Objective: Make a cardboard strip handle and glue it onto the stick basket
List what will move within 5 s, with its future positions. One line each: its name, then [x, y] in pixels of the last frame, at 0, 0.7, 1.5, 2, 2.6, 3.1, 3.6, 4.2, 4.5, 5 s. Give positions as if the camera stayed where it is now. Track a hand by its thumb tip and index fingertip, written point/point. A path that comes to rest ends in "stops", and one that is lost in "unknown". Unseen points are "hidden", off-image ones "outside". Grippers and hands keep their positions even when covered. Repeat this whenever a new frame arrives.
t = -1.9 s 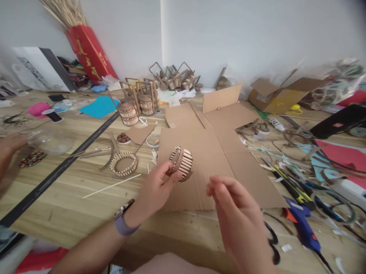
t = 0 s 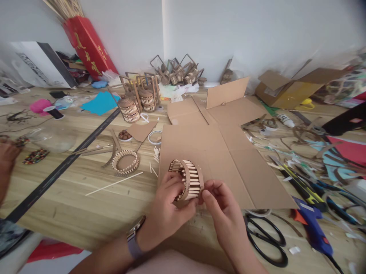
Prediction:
large cardboard sheet: [214, 167] [214, 167] [214, 167] [214, 167] [207, 171] [241, 140] [259, 140] [210, 170] [207, 162] [207, 162]
round stick basket: [186, 180] [183, 181] [123, 146] [121, 153] stops
left hand: [195, 196]/[197, 196] [185, 198]/[188, 199] [124, 156]/[126, 158] [147, 178]/[148, 170] [163, 179]/[163, 174] [180, 154]/[187, 156] [178, 170]/[171, 156] [179, 201]/[181, 178] [179, 203]/[178, 173] [166, 186]/[178, 174]
right hand: [203, 188]/[202, 189] [200, 189]/[198, 197] [190, 198]/[190, 198] unknown

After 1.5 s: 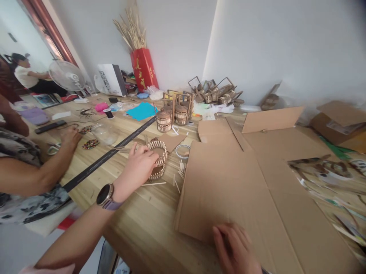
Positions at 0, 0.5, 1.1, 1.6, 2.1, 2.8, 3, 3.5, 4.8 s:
large cardboard sheet: [246, 202] [246, 202] [238, 206] [294, 183] [327, 192] [244, 207] [238, 195] stops
brown wooden ruler: [235, 135] [235, 135] [235, 135] [235, 135] [235, 135] [235, 135] [235, 135] [240, 134] [219, 192]
left hand: [155, 163]/[156, 165] [172, 191]/[173, 183] [187, 198]/[185, 191] [213, 178]/[218, 181] [201, 193]/[196, 174] [199, 229]/[205, 202] [198, 232]/[201, 195] [184, 205]/[199, 196] [188, 210]/[200, 198]

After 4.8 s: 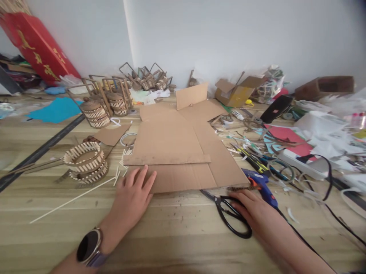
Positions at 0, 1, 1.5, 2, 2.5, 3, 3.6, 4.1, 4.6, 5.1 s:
large cardboard sheet: [182, 154] [192, 142] [190, 140] [195, 136] [194, 139] [183, 152] [175, 159] stops
brown wooden ruler: [168, 160] [171, 149] [170, 149] [170, 147] [169, 147] [166, 158] [166, 168] [187, 177] [189, 183] [195, 186]
clear pen with black grip: hidden hidden hidden hidden hidden hidden [208, 169] [232, 178] [237, 183] [246, 188]
black scissors: [227, 209] [227, 209] [227, 209] [227, 209] [241, 192] [274, 199] stops
left hand: [145, 189]/[154, 173] [146, 182]/[150, 166] [148, 181]/[151, 165] [147, 180]/[150, 163] [143, 180]/[149, 164] [138, 186]/[149, 171] [139, 203]/[144, 186] [136, 203]/[137, 196] [200, 199]/[203, 182] [201, 196]/[207, 183]
right hand: [232, 200]/[227, 196] [215, 182]/[214, 182] [252, 164]/[250, 160] [217, 165]/[214, 165] [244, 201]/[242, 192] unknown

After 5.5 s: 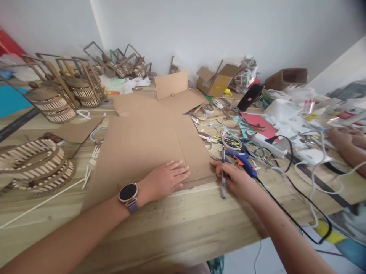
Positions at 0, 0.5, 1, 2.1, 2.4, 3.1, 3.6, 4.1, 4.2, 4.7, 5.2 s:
clear pen with black grip: [223, 174] [222, 179] [223, 179] [223, 180] [223, 180] [223, 180] [223, 180] [223, 179] [223, 179] [232, 176] [225, 176]
left hand: [184, 185]/[190, 175] [184, 185]/[189, 174] [184, 185]/[190, 174] [187, 178]/[194, 176] [189, 182]/[196, 176] [189, 185]/[196, 176] [188, 181]/[196, 176] [188, 180]/[196, 177] [188, 180]/[196, 176] [187, 180]/[196, 177] [187, 175]/[195, 171]

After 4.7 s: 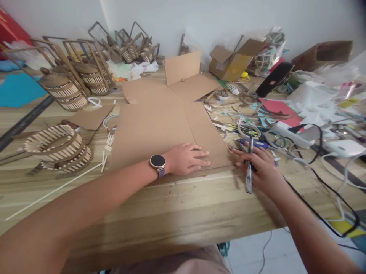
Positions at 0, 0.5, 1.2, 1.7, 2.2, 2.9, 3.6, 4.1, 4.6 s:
clear pen with black grip: [249, 165] [240, 165] [240, 167] [239, 168] [240, 168] [239, 168] [254, 173] [242, 186] [230, 171]
right hand: [238, 162]/[237, 163] [235, 163]/[232, 165] [234, 164]/[230, 165] [235, 164]/[228, 165] [235, 165]/[229, 164] [234, 164]/[229, 165] [242, 166]/[235, 160] [212, 179]/[210, 181] [220, 165]/[218, 162]

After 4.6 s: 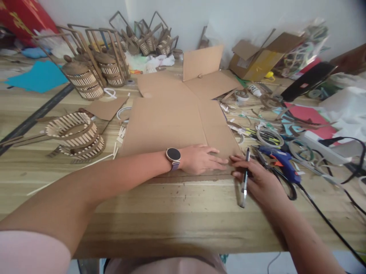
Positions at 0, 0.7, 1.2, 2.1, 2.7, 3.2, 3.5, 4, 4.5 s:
clear pen with black grip: [245, 179] [246, 179] [254, 181] [251, 189] [346, 204] [256, 198] [255, 197] [276, 212] [213, 191]
left hand: [212, 169]/[226, 170] [212, 170]/[225, 169] [212, 169]/[224, 169] [214, 171]/[225, 168] [211, 170]/[225, 169] [206, 167]/[222, 168] [185, 170]/[201, 172] [184, 170]/[198, 172] [187, 172]/[198, 171]
right hand: [234, 172]/[231, 168] [233, 172]/[231, 170] [241, 170]/[236, 163] [217, 178]/[215, 181] [288, 174]/[282, 171] [250, 184]/[233, 173] [250, 186]/[233, 172] [238, 178]/[230, 166] [180, 183]/[183, 186]

